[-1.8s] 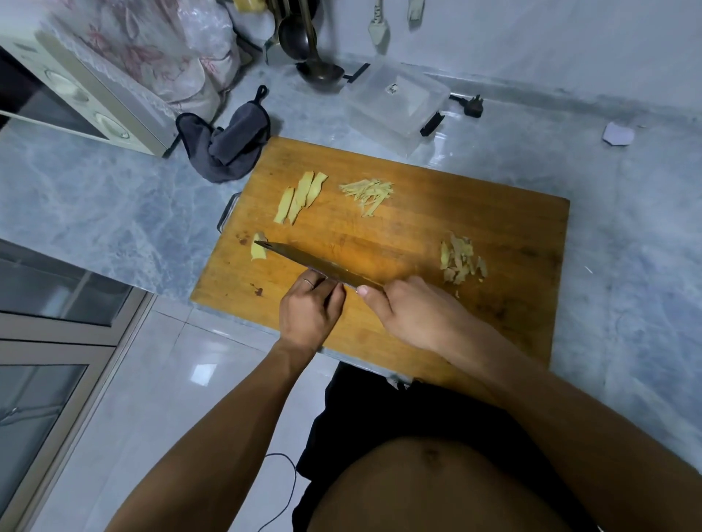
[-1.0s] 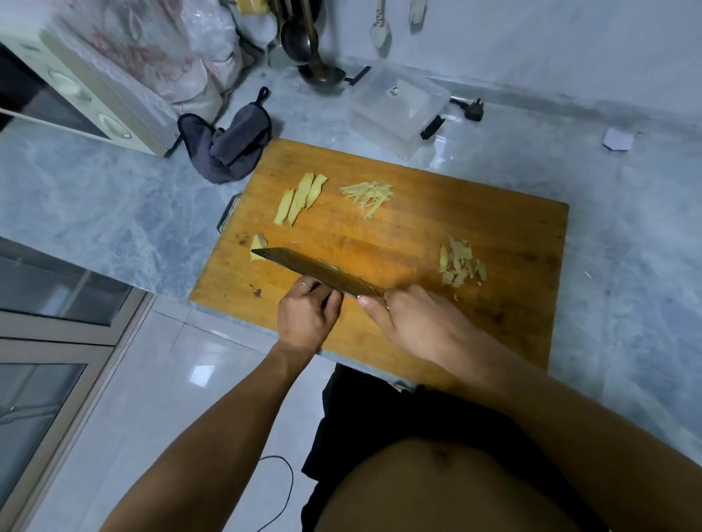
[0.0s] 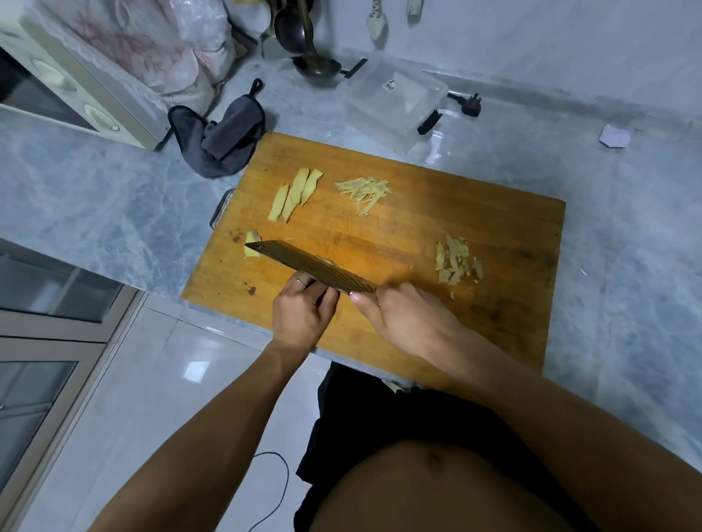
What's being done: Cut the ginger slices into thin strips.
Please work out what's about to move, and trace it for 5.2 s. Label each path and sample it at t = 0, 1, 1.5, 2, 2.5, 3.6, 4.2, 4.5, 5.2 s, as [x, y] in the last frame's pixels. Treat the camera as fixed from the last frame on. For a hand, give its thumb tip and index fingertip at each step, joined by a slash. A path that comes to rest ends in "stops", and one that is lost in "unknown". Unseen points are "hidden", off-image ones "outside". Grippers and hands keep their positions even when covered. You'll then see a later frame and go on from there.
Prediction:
patterned kitchen cleaver: [321, 270] [314, 272] [315, 267] [313, 272] [314, 266] [348, 241] [357, 238] [339, 248] [326, 277]
left hand: [329, 285]/[328, 288] [330, 286]/[323, 293] [328, 282]/[327, 285] [328, 286]/[325, 291] [327, 285]/[326, 285] [331, 282]/[331, 274] [339, 269]/[339, 252] [315, 287]/[317, 273] [329, 298]/[334, 282]
right hand: [349, 292]/[380, 320] [342, 293]/[371, 311] [348, 284]/[383, 315] [342, 290]/[372, 313] [345, 282]/[381, 314] [383, 256]/[408, 301] [392, 249]/[406, 298] [378, 262]/[411, 300] [358, 294]/[397, 319]

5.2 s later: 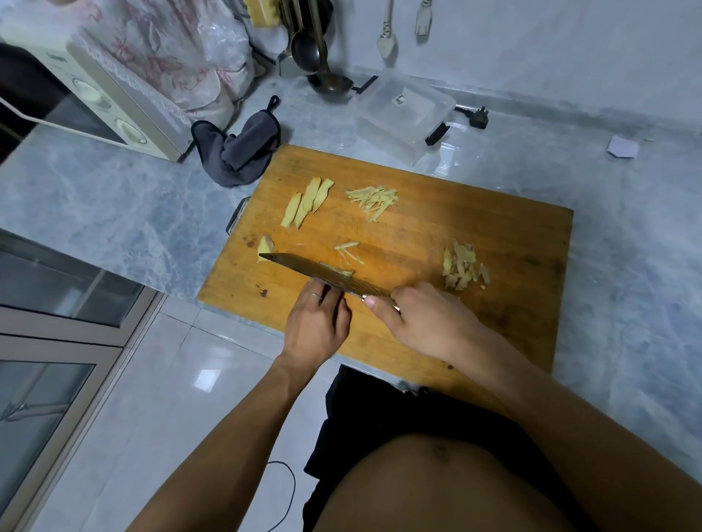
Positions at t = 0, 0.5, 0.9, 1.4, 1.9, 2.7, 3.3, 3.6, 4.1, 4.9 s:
right hand: [365, 295]/[403, 321] [365, 295]/[400, 324] [365, 291]/[399, 323] [363, 295]/[397, 324] [363, 294]/[397, 322] stops

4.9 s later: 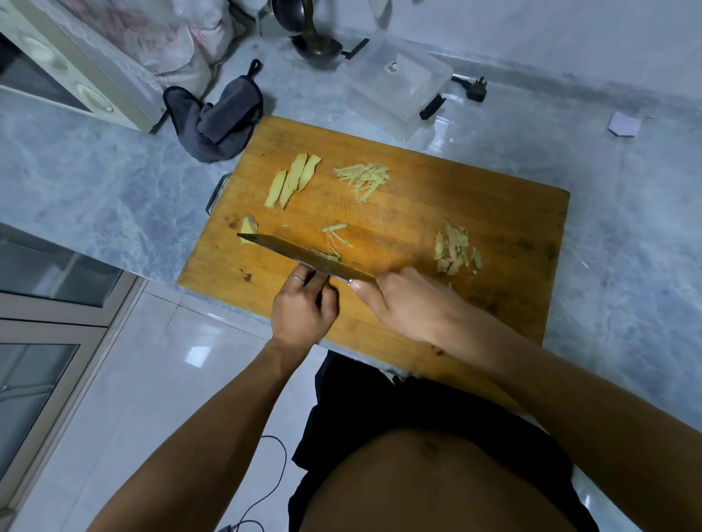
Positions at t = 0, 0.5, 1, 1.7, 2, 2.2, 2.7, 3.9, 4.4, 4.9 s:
right hand: [350, 277]/[383, 307] [343, 279]/[376, 304] [348, 275]/[387, 308] [342, 275]/[376, 305] [342, 275]/[382, 308] [341, 282]/[376, 310] [336, 275]/[372, 302] [353, 279]/[395, 315] [342, 275]/[380, 309] [346, 275]/[386, 309]

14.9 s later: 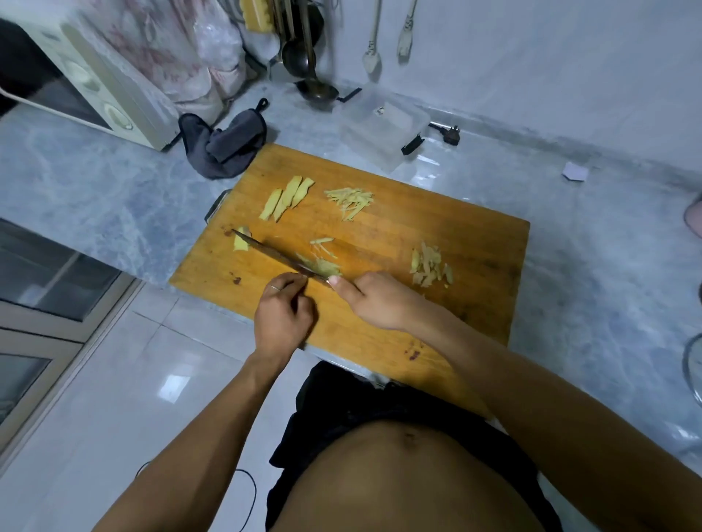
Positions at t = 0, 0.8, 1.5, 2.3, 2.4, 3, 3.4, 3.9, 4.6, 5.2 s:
patterned kitchen cleaver: [298, 265] [345, 254] [344, 292] [335, 294] [335, 283] [367, 237] [384, 224] [402, 202] [308, 280] [347, 243]
yellow ginger slices and strips: [324, 267] [324, 267] [324, 267] [324, 267] [324, 267] [323, 267] [328, 251] [354, 196] [348, 200] [348, 200]
left hand: [299, 295]/[304, 282] [257, 250]/[263, 246] [335, 242]/[338, 243] [309, 233]/[316, 233] [295, 216]/[302, 214] [329, 280]/[312, 233] [325, 259]/[326, 253] [335, 201]/[341, 193] [238, 272]/[228, 254] [266, 248]/[267, 234]
right hand: [330, 273]/[368, 303] [369, 285]/[397, 285] [366, 320]/[399, 306] [361, 317]/[396, 318] [362, 304]/[394, 319] [393, 251]/[394, 292] [409, 241]/[407, 282] [426, 220]/[421, 264] [337, 269]/[358, 306] [380, 234]/[404, 270]

